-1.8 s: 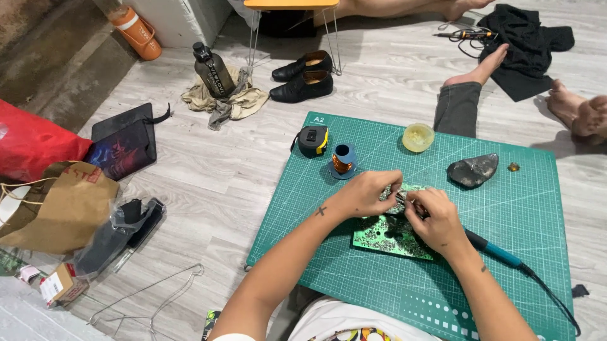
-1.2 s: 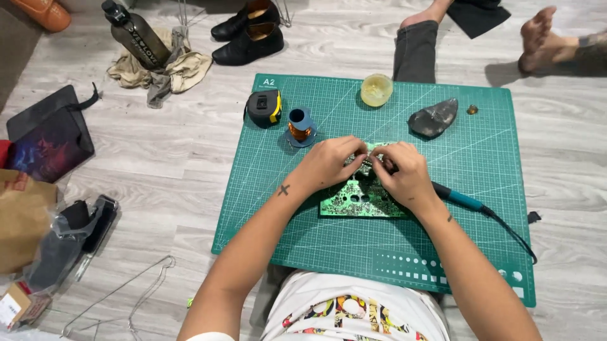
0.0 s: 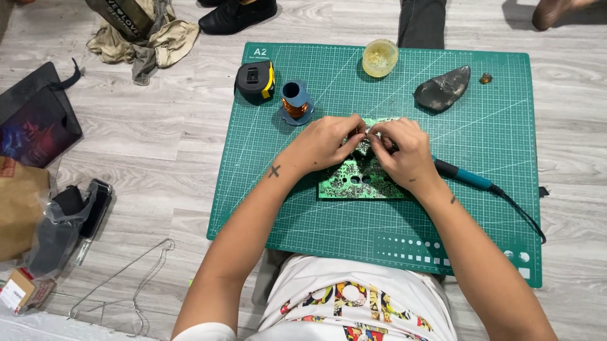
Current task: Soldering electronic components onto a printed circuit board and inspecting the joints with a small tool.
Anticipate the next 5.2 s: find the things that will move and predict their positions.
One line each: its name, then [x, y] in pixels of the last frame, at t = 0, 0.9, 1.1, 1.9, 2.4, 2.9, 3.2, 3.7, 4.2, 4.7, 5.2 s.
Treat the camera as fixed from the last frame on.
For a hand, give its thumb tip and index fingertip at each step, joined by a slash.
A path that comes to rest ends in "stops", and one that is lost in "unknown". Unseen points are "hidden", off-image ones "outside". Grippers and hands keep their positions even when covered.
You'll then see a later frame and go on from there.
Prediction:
teal and black soldering iron: [440, 167] [427, 158] [429, 158] [442, 153] [443, 149] [443, 149] [437, 148] [435, 147] [393, 138] stops
left hand: [359, 135]/[359, 136] [348, 138]/[346, 135] [348, 137]/[344, 135] [347, 135]/[342, 133] [349, 135]/[346, 131] [358, 131]/[369, 109] [402, 173]/[410, 153] [472, 226]/[486, 171] [459, 134]/[456, 126] [452, 140]/[459, 137] [447, 146]/[455, 124]
right hand: [372, 135]/[369, 133] [416, 163]/[419, 145] [418, 166]/[420, 149] [447, 165]/[450, 146] [438, 164]/[445, 140] [429, 151]/[447, 101] [418, 150]/[420, 106] [421, 147]/[401, 119] [413, 154]/[405, 127] [421, 164]/[415, 140] [423, 163]/[419, 140]

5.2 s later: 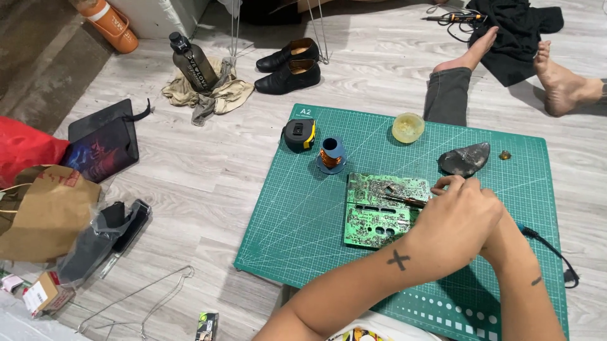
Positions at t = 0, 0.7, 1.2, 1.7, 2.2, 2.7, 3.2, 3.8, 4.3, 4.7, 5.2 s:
teal and black soldering iron: [417, 203] [461, 218] [464, 216] [510, 183] [495, 177] [489, 191] [485, 192] [492, 193] [509, 202] [509, 210] [514, 210]
green printed circuit board: [386, 210] [386, 210] [386, 210] [392, 215] [389, 217] [393, 218] [392, 218] [393, 218] [394, 219] stops
left hand: [471, 222]/[479, 204] [409, 169]/[414, 170] [384, 196]/[385, 186] [377, 189]/[376, 187] [384, 192]/[383, 189] [382, 190]/[381, 187] [385, 192]/[383, 189] [383, 191]/[381, 188] [382, 193]/[380, 190] [379, 190]/[377, 187] [378, 191]/[375, 189]
right hand: [445, 235]/[441, 212] [469, 216]/[463, 199] [476, 228]/[473, 219] [503, 186]/[521, 172] [499, 173]/[525, 181] [479, 183]/[494, 183] [473, 183]/[468, 186] [482, 183]/[477, 188] [499, 188]/[496, 193] [490, 199]/[487, 202] [503, 197]/[499, 204]

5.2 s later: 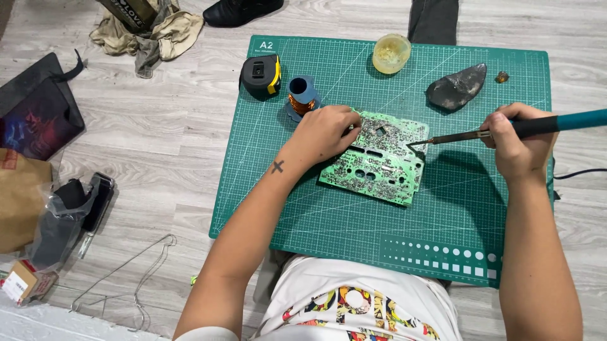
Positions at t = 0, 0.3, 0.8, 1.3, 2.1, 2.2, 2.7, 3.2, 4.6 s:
teal and black soldering iron: [506, 131] [509, 129] [513, 124] [492, 128] [474, 137] [473, 136] [464, 139] [471, 133] [474, 128]
green printed circuit board: [376, 158] [382, 155] [384, 153] [385, 152] [386, 160] [386, 161] [386, 161] [386, 166] [385, 166]
left hand: [356, 129]/[352, 127] [354, 129]/[351, 127] [351, 137]/[351, 138] [347, 146]/[349, 145] [349, 133]/[348, 132] [348, 133]/[349, 132] [343, 141]/[344, 136] [347, 135]/[348, 133] [351, 133]/[348, 132]
right hand: [495, 117]/[490, 125] [502, 115]/[496, 123] [510, 108]/[503, 120] [466, 119]/[462, 125] [446, 131]/[440, 136] [446, 131]/[440, 136] [437, 135]/[432, 137] [449, 127]/[443, 130] [452, 117]/[452, 122]

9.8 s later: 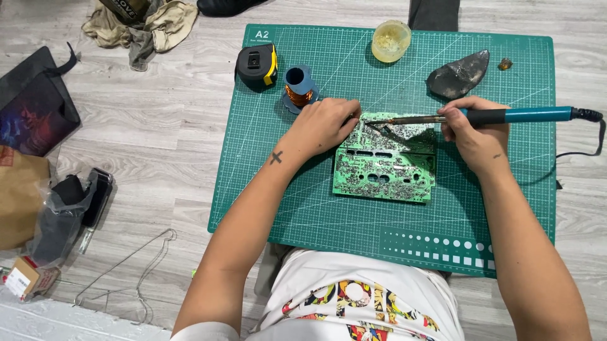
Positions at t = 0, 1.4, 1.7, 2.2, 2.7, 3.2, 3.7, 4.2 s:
right hand: [445, 107]/[444, 111] [443, 107]/[442, 110] [444, 106]/[443, 110] [444, 106]/[444, 109] [451, 104]/[448, 107] [445, 101]/[442, 106] [438, 119]/[432, 111] [440, 112]/[430, 112]

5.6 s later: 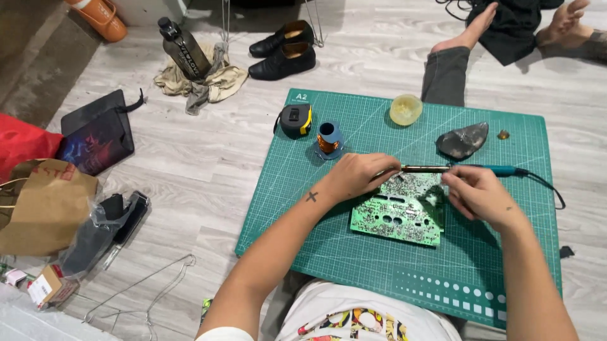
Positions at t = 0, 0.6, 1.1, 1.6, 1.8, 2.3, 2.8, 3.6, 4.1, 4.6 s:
teal and black soldering iron: [453, 170] [454, 172] [454, 172] [454, 172] [454, 172] [450, 174] [458, 175] [473, 163] [485, 172] [480, 180]
left hand: [392, 172]/[397, 167] [401, 185]/[403, 182] [402, 182]/[403, 181] [401, 180]/[405, 179] [402, 179]/[407, 180] [394, 177]/[397, 175] [385, 175]/[384, 173] [373, 180]/[374, 177] [379, 183]/[380, 180] [379, 180]/[380, 179]
right hand: [445, 176]/[444, 191] [413, 186]/[402, 184] [412, 187]/[404, 184] [415, 186]/[410, 185] [414, 188]/[410, 188] [450, 179]/[444, 172] [468, 191]/[478, 172] [502, 165]/[522, 159] [510, 154]/[513, 157] [472, 171]/[465, 166]

